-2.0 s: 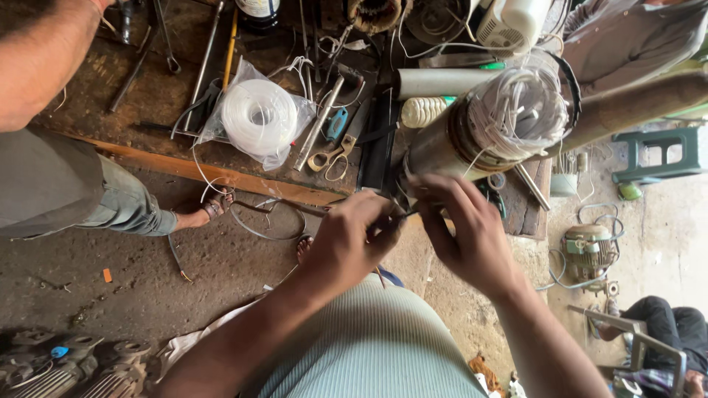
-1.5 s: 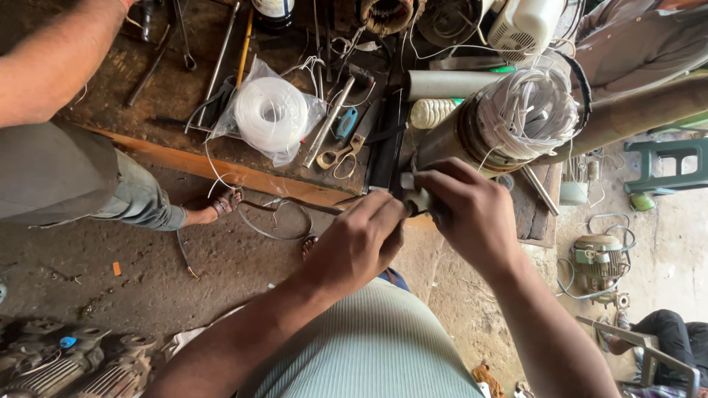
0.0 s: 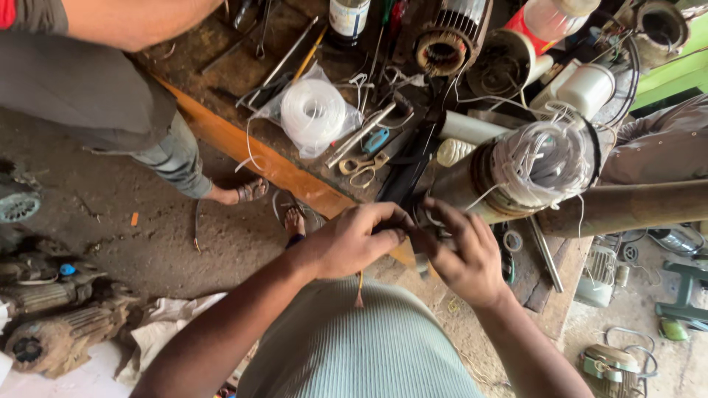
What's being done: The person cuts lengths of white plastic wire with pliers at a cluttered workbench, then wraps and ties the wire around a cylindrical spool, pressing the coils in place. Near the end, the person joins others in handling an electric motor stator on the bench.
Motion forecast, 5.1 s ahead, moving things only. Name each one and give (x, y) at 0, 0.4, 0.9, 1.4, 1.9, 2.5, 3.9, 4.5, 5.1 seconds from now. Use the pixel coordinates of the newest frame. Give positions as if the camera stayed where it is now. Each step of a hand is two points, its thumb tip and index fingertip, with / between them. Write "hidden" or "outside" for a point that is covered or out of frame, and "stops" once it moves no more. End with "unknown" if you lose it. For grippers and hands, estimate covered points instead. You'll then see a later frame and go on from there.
rubber tape strip with pale backing: (420, 254) (408, 196) (418, 261) (403, 188) (422, 228) (423, 242) (423, 280) (410, 202) (410, 201)
right hand: (417, 241)/(418, 228) (419, 197)/(412, 184) (416, 233)/(415, 217) (414, 192)/(415, 185) (416, 229)/(415, 223) (421, 232)/(425, 218) (413, 241)/(419, 235) (432, 219)/(430, 195) (429, 202)/(422, 187)

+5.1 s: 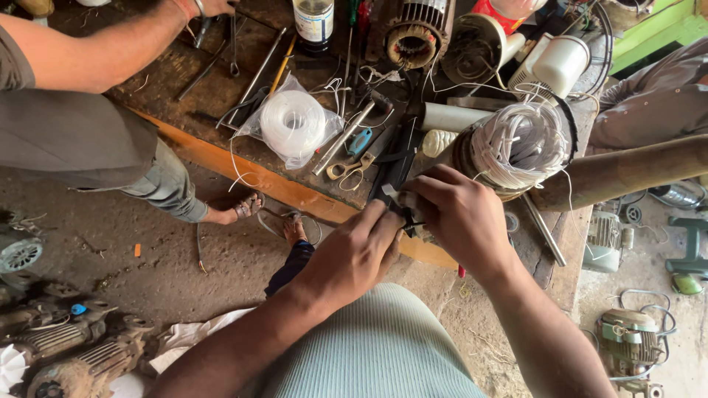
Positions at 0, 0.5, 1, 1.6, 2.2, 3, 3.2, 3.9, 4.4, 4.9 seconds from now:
rubber tape strip with pale backing: (398, 199) (411, 240) (404, 193) (421, 225) (409, 192) (411, 202) (400, 197) (402, 194) (422, 196) (418, 206)
left hand: (396, 242)/(394, 224) (403, 233)/(404, 226) (398, 241)/(396, 221) (401, 227)/(403, 220) (416, 238)/(405, 218) (403, 235)/(399, 222) (413, 236)/(406, 210) (411, 234)/(406, 217) (413, 227)/(405, 218) (408, 231)/(405, 215)
right hand: (417, 197)/(408, 184) (424, 230)/(415, 214) (419, 194)/(420, 187) (414, 233)/(417, 226) (415, 184)/(412, 175) (423, 194)/(417, 182) (414, 186)/(413, 179) (428, 194)/(421, 187) (439, 206)/(434, 187) (434, 198)/(424, 186)

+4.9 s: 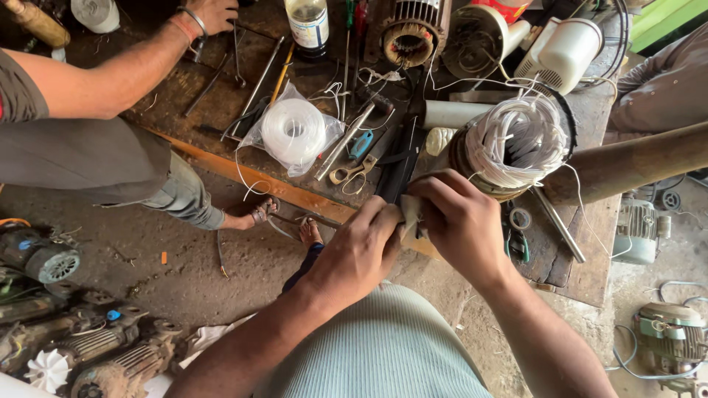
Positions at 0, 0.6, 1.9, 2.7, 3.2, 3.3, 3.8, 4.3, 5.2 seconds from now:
dark cable with yellow lead and splice: (413, 224) (407, 219) (412, 221) (414, 217) (412, 217) (413, 215) (410, 212) (416, 216) (415, 210)
rubber tape strip with pale backing: (409, 212) (417, 241) (418, 226) (414, 200) (416, 220) (411, 202) (415, 221) (414, 224) (413, 193)
left hand: (400, 238)/(397, 222) (409, 227)/(404, 218) (409, 230)/(404, 220) (409, 220)/(418, 215) (405, 223)/(407, 215) (407, 224)/(401, 212) (405, 224)/(404, 206) (408, 225)/(412, 219) (414, 223)/(417, 213)
right hand: (425, 204)/(414, 192) (446, 222)/(456, 205) (432, 214)/(433, 211) (416, 228)/(415, 220) (413, 227)/(423, 227) (427, 215)/(425, 217) (413, 191)/(411, 182) (422, 216)/(422, 218) (425, 219)/(423, 200)

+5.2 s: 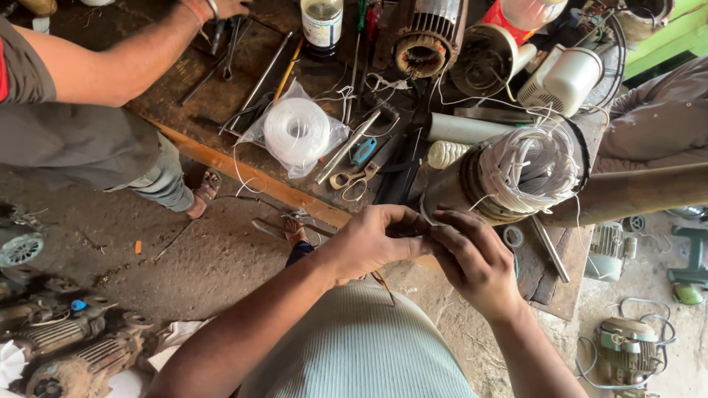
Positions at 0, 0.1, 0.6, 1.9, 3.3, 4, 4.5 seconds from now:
black electrical tape roll: (513, 237) (513, 237) (513, 237) (513, 237) (513, 237) (397, 273) (380, 259)
dark cable with yellow lead and splice: (427, 231) (430, 235) (429, 230) (426, 228) (389, 239) (388, 240) (371, 241)
rubber tape strip with pale backing: (427, 214) (434, 221) (434, 236) (428, 223) hidden hidden hidden
left hand: (425, 245)/(427, 233) (421, 241)/(429, 232) (423, 242)/(417, 227) (422, 238)/(418, 222) (389, 254)/(379, 239) (389, 275)/(384, 256) (358, 251)/(354, 228)
right hand: (436, 241)/(438, 224) (440, 242)/(436, 229) (430, 219)/(426, 209) (444, 228)/(448, 211) (500, 251)/(519, 241) (401, 292)/(402, 286) (385, 276)/(384, 265)

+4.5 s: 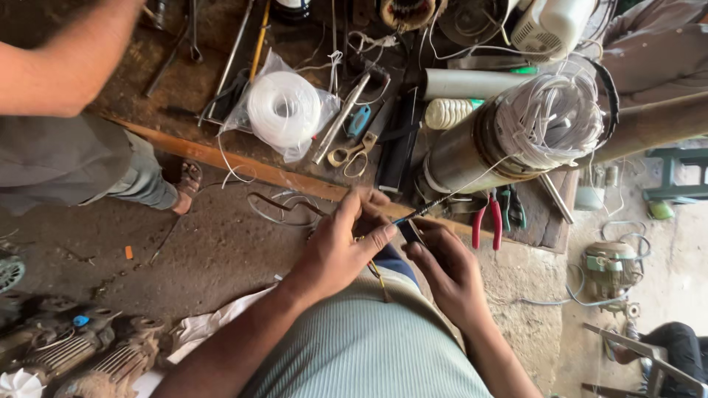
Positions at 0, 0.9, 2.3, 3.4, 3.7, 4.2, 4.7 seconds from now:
black electrical tape roll: (410, 233) (399, 198) (421, 182) (424, 187) (439, 197) (444, 209) (452, 187)
dark cable with yellow lead and splice: (405, 219) (402, 210) (410, 207) (421, 203) (415, 202) (432, 205) (452, 201)
left hand: (393, 231)/(383, 207) (392, 219)/(384, 211) (408, 199)/(394, 200) (416, 198)/(404, 198) (417, 210)/(415, 199) (430, 202)/(417, 194) (456, 198)/(432, 197)
right hand: (418, 250)/(414, 239) (417, 217)/(435, 177) (426, 228)/(441, 214) (425, 215)/(438, 207) (463, 217)/(468, 203) (447, 221)/(462, 215) (467, 217)/(479, 205)

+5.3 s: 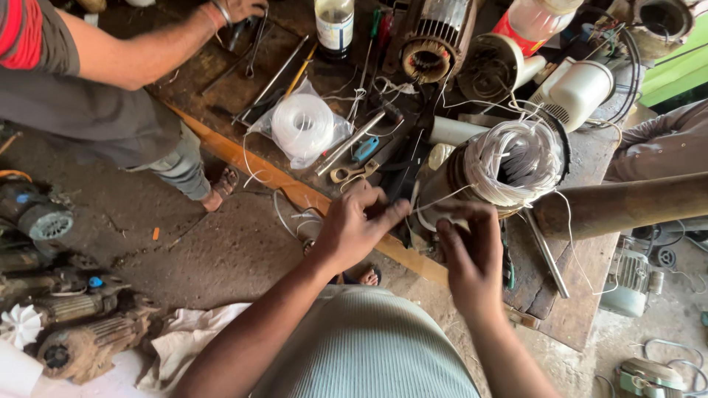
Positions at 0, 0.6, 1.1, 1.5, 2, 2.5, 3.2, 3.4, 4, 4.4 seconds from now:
black electrical tape roll: (426, 234) (420, 196) (413, 238) (414, 233) (430, 339) (415, 258) (395, 271) (392, 261) (375, 259) (363, 225)
dark cable with yellow lead and splice: (404, 216) (409, 215) (410, 222) (413, 230) (408, 227) (387, 225) (379, 233) (374, 240) stops
left hand: (402, 212)/(383, 219) (405, 214)/(392, 214) (414, 215)/(397, 218) (419, 225)/(411, 214) (422, 233)/(403, 228) (385, 238)/(375, 227) (373, 261)/(363, 251) (356, 243)/(352, 228) (357, 252)/(359, 239) (368, 251)/(359, 246)
right hand: (445, 227)/(454, 214) (444, 218)/(448, 209) (424, 236)/(420, 224) (418, 247)/(411, 236) (455, 384)/(422, 348) (428, 273)/(414, 269) (400, 291)/(402, 289) (399, 274)/(399, 282) (383, 278)/(380, 279) (378, 245)/(389, 222)

